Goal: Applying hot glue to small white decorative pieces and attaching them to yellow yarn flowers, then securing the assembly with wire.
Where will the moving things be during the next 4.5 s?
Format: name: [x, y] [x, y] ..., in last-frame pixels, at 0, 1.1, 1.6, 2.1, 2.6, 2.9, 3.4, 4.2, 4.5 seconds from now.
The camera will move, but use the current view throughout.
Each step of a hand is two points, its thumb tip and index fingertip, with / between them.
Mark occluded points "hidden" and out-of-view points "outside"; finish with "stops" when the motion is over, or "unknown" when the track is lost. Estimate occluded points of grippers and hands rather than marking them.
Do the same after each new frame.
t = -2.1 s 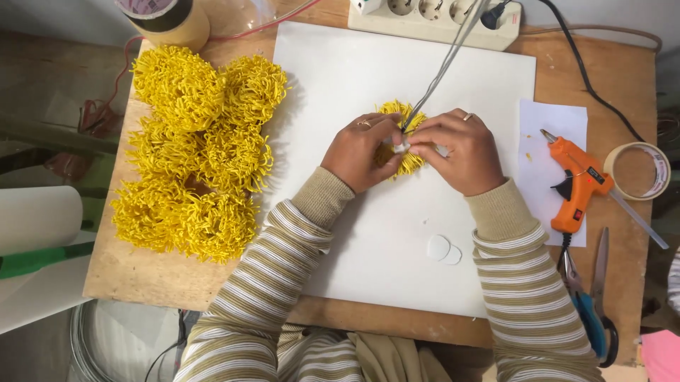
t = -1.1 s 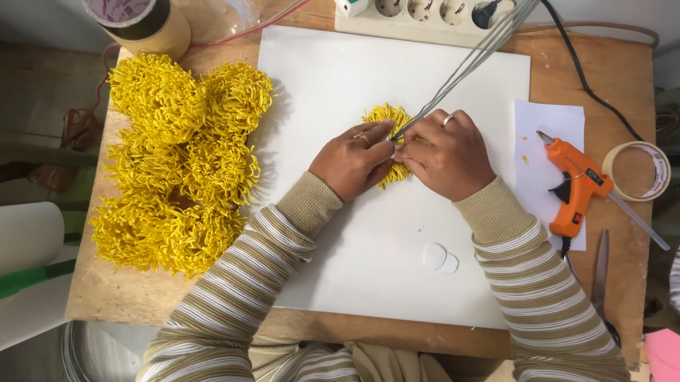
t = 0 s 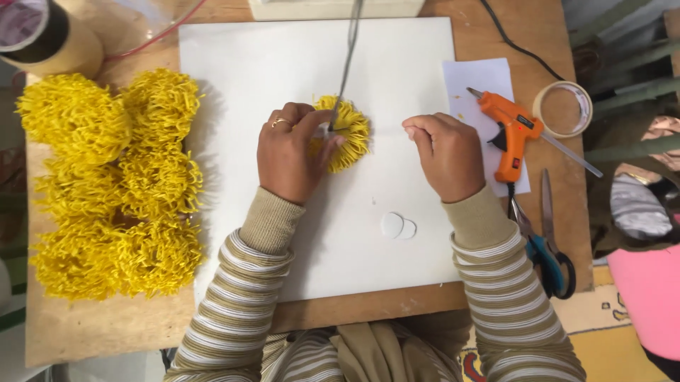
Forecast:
orange hot glue gun: [514, 127] [514, 127] [515, 126] [512, 115] [420, 145] [415, 151] stops
left hand: [339, 136]/[331, 115] [277, 129]/[284, 134] [260, 117]/[262, 153] [332, 139]/[327, 128] stops
right hand: [410, 126]/[408, 128] [553, 151]/[548, 171] [523, 159]/[522, 173] [496, 163]/[496, 128] [425, 169]/[402, 163] [420, 175]/[407, 180] [419, 175]/[409, 180] stops

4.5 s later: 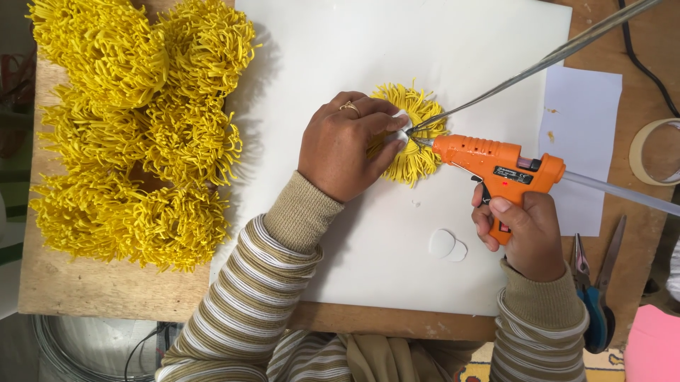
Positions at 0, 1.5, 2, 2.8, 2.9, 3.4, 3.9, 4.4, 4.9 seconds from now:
right hand: [495, 199]/[479, 198] [492, 198]/[476, 202] [491, 204]/[477, 204] [494, 204]/[484, 211] [493, 204]/[480, 204] [497, 199]/[481, 198] [494, 201]/[481, 205] [497, 199]/[479, 201] [497, 202]/[481, 187]

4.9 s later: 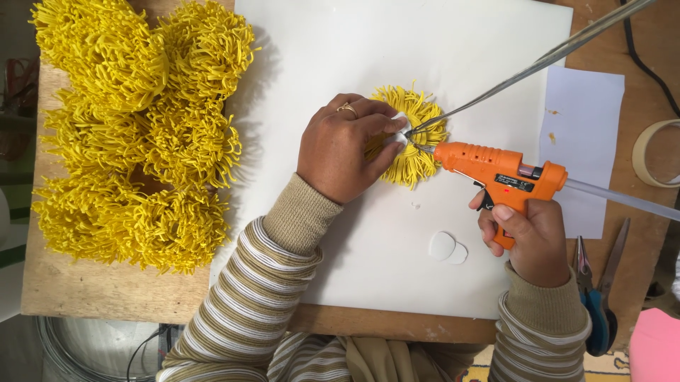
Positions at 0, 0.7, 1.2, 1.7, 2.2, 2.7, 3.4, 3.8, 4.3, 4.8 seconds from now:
right hand: [498, 204]/[482, 190] [491, 208]/[482, 204] [500, 204]/[485, 201] [496, 205]/[487, 212] [501, 205]/[482, 195] [492, 208]/[482, 218] [497, 206]/[479, 204] [500, 204]/[484, 203] [497, 206]/[486, 206] [501, 203]/[484, 200]

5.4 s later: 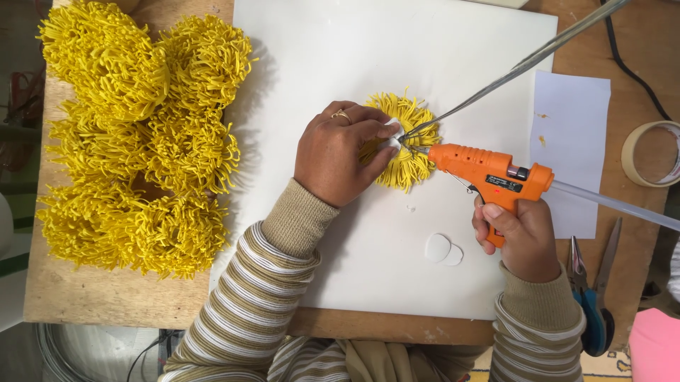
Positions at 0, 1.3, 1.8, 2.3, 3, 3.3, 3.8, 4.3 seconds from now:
orange hot glue gun: [498, 179] [500, 179] [502, 181] [503, 179] [508, 178] [583, 176] [587, 146] [590, 153]
right hand: [489, 207]/[480, 215] [489, 205]/[479, 214] [492, 207]/[479, 210] [493, 206]/[478, 212] [497, 205]/[479, 210] [577, 211]/[574, 170] [584, 178]/[614, 148] [672, 227]/[651, 233]

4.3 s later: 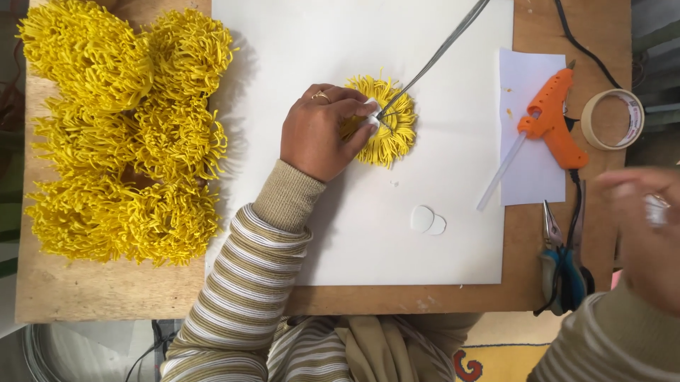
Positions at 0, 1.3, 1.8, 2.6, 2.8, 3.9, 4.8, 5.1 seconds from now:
small white oval piece: [437, 224] [429, 222] [424, 146] [389, 128] stops
left hand: [371, 124]/[372, 108] [368, 126]/[370, 110] [368, 125]/[370, 108] [369, 125]/[370, 108] [369, 124]/[370, 109] [366, 120]/[368, 110] [372, 117]/[388, 97] [371, 118]/[388, 101]
right hand: [625, 179]/[608, 186] [432, 225]/[426, 220] [436, 152]/[439, 138] [401, 130]/[400, 117] [398, 130]/[395, 117] [385, 129]/[389, 122] [385, 129]/[388, 123] [391, 130]/[394, 119]

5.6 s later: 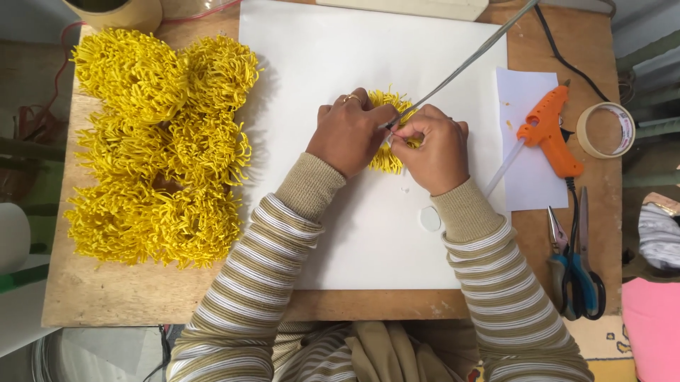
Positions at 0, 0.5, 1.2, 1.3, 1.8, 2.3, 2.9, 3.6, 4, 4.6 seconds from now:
left hand: [380, 131]/[394, 118] [382, 132]/[395, 116] [382, 133]/[393, 118] [380, 132]/[393, 117] [377, 133]/[389, 118] [369, 132]/[379, 113] [376, 136]/[386, 116] [374, 138]/[377, 119] stops

